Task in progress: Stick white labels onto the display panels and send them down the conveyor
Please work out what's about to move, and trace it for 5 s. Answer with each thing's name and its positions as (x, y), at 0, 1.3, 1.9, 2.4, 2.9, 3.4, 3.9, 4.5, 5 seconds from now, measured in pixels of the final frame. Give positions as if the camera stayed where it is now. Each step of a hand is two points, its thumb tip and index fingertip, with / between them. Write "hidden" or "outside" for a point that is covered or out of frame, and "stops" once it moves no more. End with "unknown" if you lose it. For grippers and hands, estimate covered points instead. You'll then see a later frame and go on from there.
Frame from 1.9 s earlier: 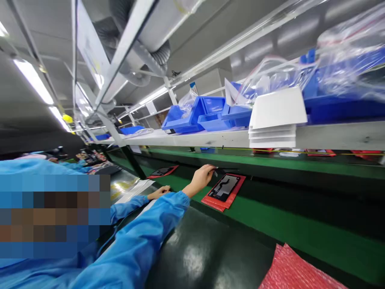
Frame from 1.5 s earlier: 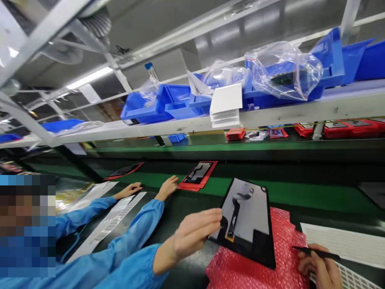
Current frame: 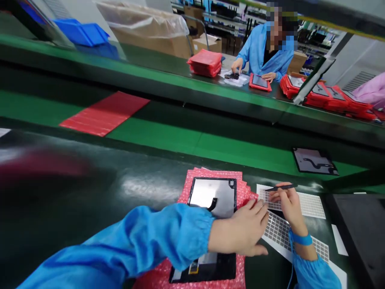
black tweezers: (281, 188) (275, 195) (265, 197) (223, 193) (219, 192) (215, 193) stops
pink bubble wrap bag: (105, 113) (105, 113) (105, 113) (105, 113) (159, 189) (135, 205) stops
left hand: (270, 258)/(267, 218) (273, 267)/(267, 224) (248, 268)/(242, 260) (214, 258)/(224, 245) (146, 207)/(146, 192) (193, 240)/(198, 216) (189, 239)/(195, 218) (187, 232)/(193, 213) (188, 231)/(194, 210)
right hand: (277, 187)/(277, 186) (269, 194)/(270, 195) (263, 195)/(261, 197) (217, 192)/(218, 193) (214, 191)/(216, 193) (206, 192)/(211, 194) (206, 193)/(211, 194) (205, 193)/(209, 195) (203, 192)/(207, 195)

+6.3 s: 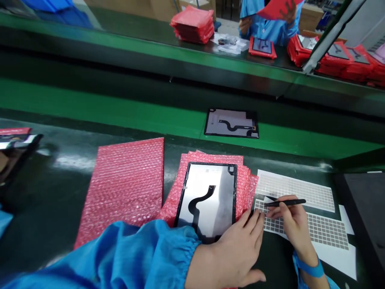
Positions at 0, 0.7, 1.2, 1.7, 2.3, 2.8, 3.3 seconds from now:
black tweezers: (285, 203) (279, 200) (279, 195) (256, 187) (255, 186) (263, 185) (271, 187)
pink bubble wrap bag: (208, 205) (208, 205) (208, 205) (208, 205) (208, 205) (208, 205) (206, 215)
left hand: (269, 279)/(264, 225) (267, 282)/(262, 230) (268, 266)/(270, 234) (233, 233)/(234, 205) (232, 233)/(235, 203) (232, 232)/(234, 198) (175, 197)/(172, 204)
right hand: (282, 200)/(281, 199) (273, 199)/(273, 198) (274, 192)/(273, 192) (252, 185)/(251, 185) (251, 185)/(250, 186) (260, 183)/(259, 184) (265, 186)/(265, 183)

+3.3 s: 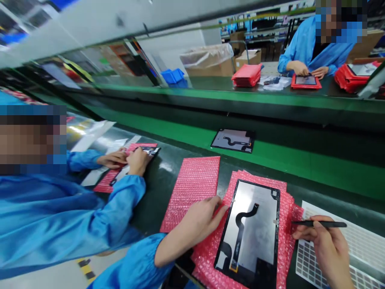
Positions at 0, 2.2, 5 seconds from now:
black tweezers: (319, 224) (351, 225) (256, 193)
display panel with flex cable: (233, 140) (212, 129) (253, 219)
pink bubble wrap bag: (248, 233) (150, 159) (150, 159)
left hand: (226, 207)/(222, 212) (193, 112)/(190, 110) (253, 231)/(256, 215)
right hand: (312, 220)/(311, 218) (350, 221)/(349, 217) (249, 190)/(254, 195)

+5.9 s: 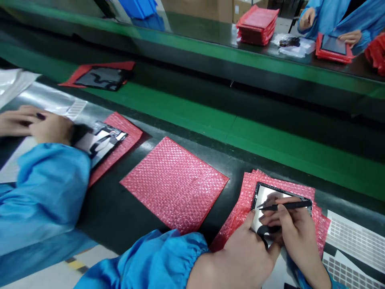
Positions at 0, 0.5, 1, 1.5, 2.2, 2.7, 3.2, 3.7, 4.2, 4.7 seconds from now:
black tweezers: (286, 206) outside (357, 269) (356, 266) (338, 235) (334, 233) (334, 234) (349, 234) (350, 232) (345, 228)
display panel with flex cable: (278, 233) (278, 233) (278, 233) (278, 233) (278, 233) (278, 233) (278, 233) (278, 233) (278, 233) (284, 255)
pink bubble wrap bag: (274, 231) (274, 231) (274, 231) (274, 231) (274, 231) (274, 231) (274, 231) (274, 231) (274, 231) (278, 255)
left hand: (271, 270)/(277, 237) outside/(313, 286) outside/(316, 288) outside/(315, 287) outside/(314, 268) (309, 285)/(308, 248) (305, 286)/(304, 241) outside/(304, 239) (237, 222)/(234, 227) (258, 230)/(254, 220)
right hand: (279, 201)/(277, 202) outside/(381, 249) (349, 265)/(342, 257) (348, 262)/(340, 255) (337, 232)/(329, 232) (331, 232)/(325, 231) (331, 232)/(324, 230) (345, 230)/(340, 228) (346, 229)/(338, 222) (343, 227)/(333, 219)

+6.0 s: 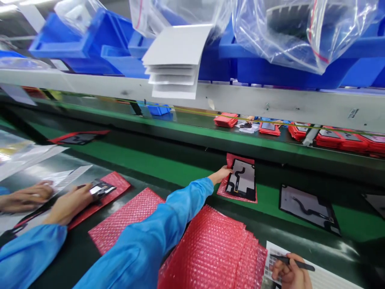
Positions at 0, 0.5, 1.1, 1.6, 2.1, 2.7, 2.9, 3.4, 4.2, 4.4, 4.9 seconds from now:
black tweezers: (293, 262) (292, 262) (292, 261) (294, 263) (291, 263) (310, 273) (299, 259) (290, 264) (287, 262) (289, 260) (273, 250)
display panel with flex cable: (242, 179) (218, 185) stops
display panel with flex cable: (308, 208) (308, 208) (308, 208) (308, 208) (279, 201) (258, 192) (215, 248) (206, 281) (213, 271) stops
pink bubble wrap bag: (125, 221) (128, 225) (134, 231) (201, 281) outside stops
pink bubble wrap bag: (238, 179) (213, 186) stops

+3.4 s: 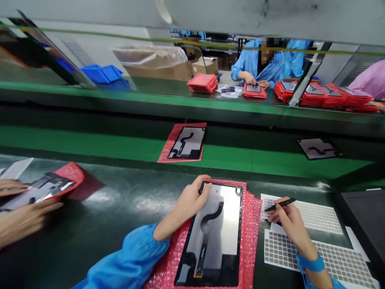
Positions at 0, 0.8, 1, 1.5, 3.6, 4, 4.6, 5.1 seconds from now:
black tweezers: (280, 205) (278, 204) (279, 203) (268, 199) (233, 195) (299, 233) (288, 236) (289, 231)
display panel with flex cable: (212, 233) (217, 225) stops
left hand: (211, 185)/(210, 179) (226, 245)/(231, 227) (230, 255)/(233, 229) (229, 280)/(232, 224) unknown
right hand: (276, 202)/(276, 203) (273, 202)/(274, 204) (275, 200)/(277, 203) (263, 196)/(265, 197) (230, 192)/(231, 194) (293, 229)/(292, 227) (281, 234)/(281, 233) (284, 227)/(284, 228)

